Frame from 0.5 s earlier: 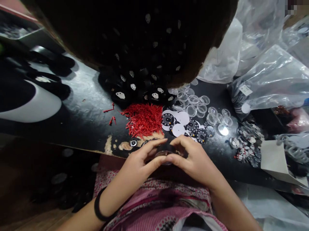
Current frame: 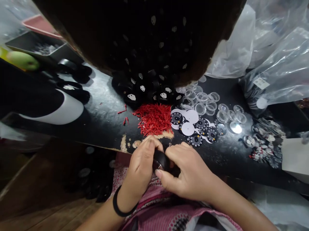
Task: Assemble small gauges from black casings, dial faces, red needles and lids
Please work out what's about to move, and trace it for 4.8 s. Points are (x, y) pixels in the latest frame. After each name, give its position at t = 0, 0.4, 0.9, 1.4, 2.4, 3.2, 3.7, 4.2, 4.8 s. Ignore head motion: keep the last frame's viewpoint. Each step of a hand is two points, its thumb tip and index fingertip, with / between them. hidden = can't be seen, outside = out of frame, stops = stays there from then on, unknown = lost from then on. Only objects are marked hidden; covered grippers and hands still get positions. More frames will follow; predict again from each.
black gauge casing: (131, 98) (131, 98) (131, 98) (123, 103) (176, 138) (154, 145) (158, 136) (167, 138) (170, 143)
black printed dial face: hidden hidden hidden (192, 126) (180, 139) (154, 145) (159, 136) (168, 138) (172, 144)
left hand: (152, 140)/(161, 154) (153, 137)/(162, 157) (91, 145)/(96, 140) (129, 109)/(128, 98) (170, 135)/(174, 129) (156, 145)/(155, 138) (159, 134)/(163, 129) (169, 141)/(168, 133) (171, 144)/(171, 137)
right hand: (154, 173)/(172, 169) (154, 174)/(169, 178) (150, 165)/(156, 169) (187, 133)/(189, 122) (187, 134)/(185, 135) (174, 134)/(174, 136) (171, 140)/(174, 140) (174, 142)/(174, 147) (174, 148)/(181, 157)

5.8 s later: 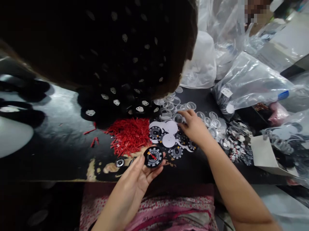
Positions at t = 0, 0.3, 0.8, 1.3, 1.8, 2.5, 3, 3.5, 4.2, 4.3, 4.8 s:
black gauge casing: (153, 157) (151, 157) (156, 171) hidden hidden hidden hidden hidden hidden hidden hidden
clear round lid: (180, 118) (158, 152) (156, 174) hidden hidden hidden hidden hidden hidden hidden hidden
black gauge casing: (90, 114) (90, 114) (90, 114) (90, 114) (77, 116) (137, 155) (148, 159) (150, 165) (121, 167) (124, 162) (122, 160)
black printed dial face: hidden hidden hidden hidden (164, 139) (151, 153) (150, 161) (151, 166) (121, 167) (124, 163) (122, 158)
red gauge needle: hidden hidden hidden hidden hidden hidden hidden hidden (135, 157) (137, 159) (135, 165)
left hand: (143, 154)/(151, 148) (142, 153)/(152, 149) (161, 170)/(163, 153) (52, 213)/(61, 190) (83, 114)/(80, 108) (128, 149)/(139, 144) (143, 159)/(146, 148) (151, 167)/(151, 153) (118, 166)/(127, 156) (122, 163)/(132, 155) (126, 162)/(125, 149)
right hand: (179, 122)/(175, 111) (168, 144)/(160, 137) (160, 147)/(159, 164) (147, 155)/(147, 164) (158, 146)/(157, 139) (152, 159)/(147, 145) (153, 152)/(157, 155) (157, 161)/(159, 157) (139, 159)/(140, 161) (141, 159)/(141, 161) (143, 163)/(144, 168)

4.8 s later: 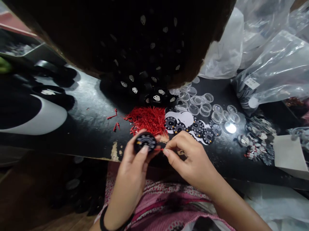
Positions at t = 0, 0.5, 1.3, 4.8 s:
black gauge casing: (145, 143) (160, 148) (164, 146) hidden
black printed dial face: (146, 142) (161, 149) hidden hidden
left hand: (150, 146)/(147, 134) (162, 151)/(160, 143) (161, 152)/(162, 141) (159, 59)/(154, 55)
right hand: (166, 149)/(167, 153) (167, 151)/(169, 159) (169, 149)/(167, 152) (143, 153)/(150, 154)

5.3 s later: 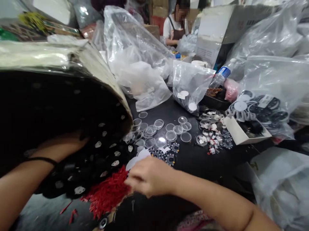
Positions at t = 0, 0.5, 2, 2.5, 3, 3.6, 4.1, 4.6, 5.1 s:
bunch of black casings: (93, 147) (90, 157) (82, 174) stops
black gauge casing: hidden hidden outside (114, 230) (118, 212) (127, 212) (123, 225) outside outside
black printed dial face: hidden hidden hidden (141, 183) (130, 201) (126, 215) (125, 225) (93, 230) outside
right hand: (127, 181)/(136, 181) (135, 122)/(136, 116) outside/(109, 230) (142, 187)/(136, 176) (130, 194)/(131, 191) (129, 206)/(129, 205) (132, 212)/(125, 212) (133, 194)/(136, 196) (130, 194)/(135, 196)

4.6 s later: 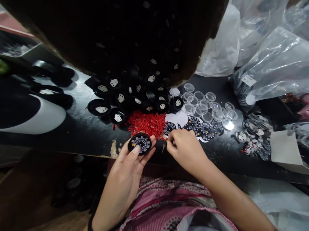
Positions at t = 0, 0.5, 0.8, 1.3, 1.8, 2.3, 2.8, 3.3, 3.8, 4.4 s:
black gauge casing: (140, 144) (141, 147) (152, 145) (149, 145) (162, 143) (162, 149) (164, 146) (172, 142) (169, 145) (151, 164)
black printed dial face: (141, 144) (141, 147) (152, 145) (150, 145) (164, 143) (164, 150) (165, 145) (174, 143) (170, 145) hidden
red gauge needle: hidden hidden (165, 145) (166, 147) (166, 148) (161, 153) (169, 147) (174, 143) hidden hidden
clear round lid: hidden hidden hidden hidden hidden hidden hidden (205, 105) (172, 147) (154, 170)
left hand: (139, 142)/(144, 136) (141, 145)/(146, 139) (152, 143)/(159, 138) (150, 142)/(153, 135) (166, 148)/(165, 136) (164, 153)/(164, 139) (160, 149)/(163, 140) (170, 144)/(168, 133) (172, 142)/(171, 131) (148, 167)/(149, 154)
right hand: (169, 139)/(169, 143) (167, 137)/(168, 142) (167, 144)/(169, 148) (169, 146)/(170, 151) (170, 147)/(171, 153) (168, 153)/(175, 163) (173, 145)/(172, 149) (203, 110)/(204, 103) (178, 141)/(169, 133) (180, 134)/(176, 139)

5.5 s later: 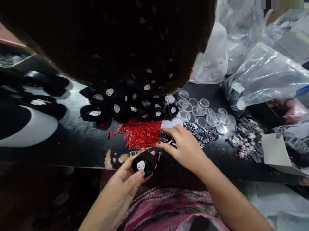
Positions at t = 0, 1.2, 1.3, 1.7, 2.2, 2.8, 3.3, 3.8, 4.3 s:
black gauge casing: (143, 165) (158, 156) (159, 156) (149, 166) (144, 151) (149, 150) (148, 155) (153, 152) hidden
black printed dial face: (166, 137) (161, 157) (161, 157) (151, 167) (145, 151) (151, 151) (150, 158) (154, 153) hidden
red gauge needle: hidden hidden hidden hidden (157, 148) (153, 154) hidden hidden hidden
left hand: (144, 166)/(143, 153) (157, 158)/(158, 145) (159, 160)/(159, 147) (150, 167)/(150, 155) (141, 152)/(143, 143) (151, 155)/(151, 144) (151, 159)/(150, 149) (152, 162)/(151, 149) unknown
right hand: (158, 146)/(159, 136) (164, 149)/(170, 151) (165, 151)/(170, 153) (163, 158)/(158, 155) (159, 146)/(161, 148) (156, 154)/(158, 159) (157, 158)/(160, 167) (157, 155)/(156, 159) (181, 122)/(179, 119)

